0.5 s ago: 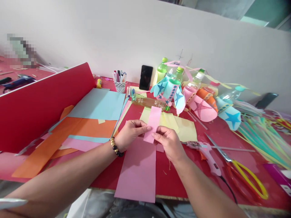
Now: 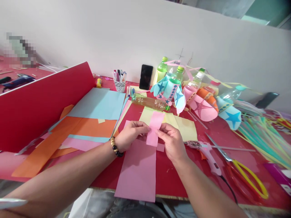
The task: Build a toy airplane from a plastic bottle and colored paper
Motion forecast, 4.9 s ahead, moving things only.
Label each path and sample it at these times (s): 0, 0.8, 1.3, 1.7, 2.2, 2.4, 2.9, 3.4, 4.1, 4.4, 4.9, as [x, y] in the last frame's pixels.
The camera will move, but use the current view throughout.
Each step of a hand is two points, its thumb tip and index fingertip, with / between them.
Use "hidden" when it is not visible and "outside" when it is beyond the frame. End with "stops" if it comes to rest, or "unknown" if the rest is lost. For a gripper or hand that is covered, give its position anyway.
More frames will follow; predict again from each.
small pink paper strip: [155, 128] [154, 134] [153, 136] [152, 136] [152, 129] [150, 127] [155, 127] stops
left hand: [153, 129]/[149, 133] [153, 127]/[148, 135] [152, 126]/[147, 135] [151, 123]/[145, 133] [154, 133]/[150, 133] [151, 132]/[145, 133] [153, 131]/[150, 128] [152, 132]/[152, 127] [152, 132]/[153, 127] [152, 133]/[151, 130] [152, 131]/[149, 131]
right hand: [155, 131]/[155, 129] [157, 130]/[156, 127] [158, 131]/[156, 128] [158, 132]/[156, 129] [160, 131]/[157, 124] [158, 131]/[159, 119] [159, 129]/[161, 129] stops

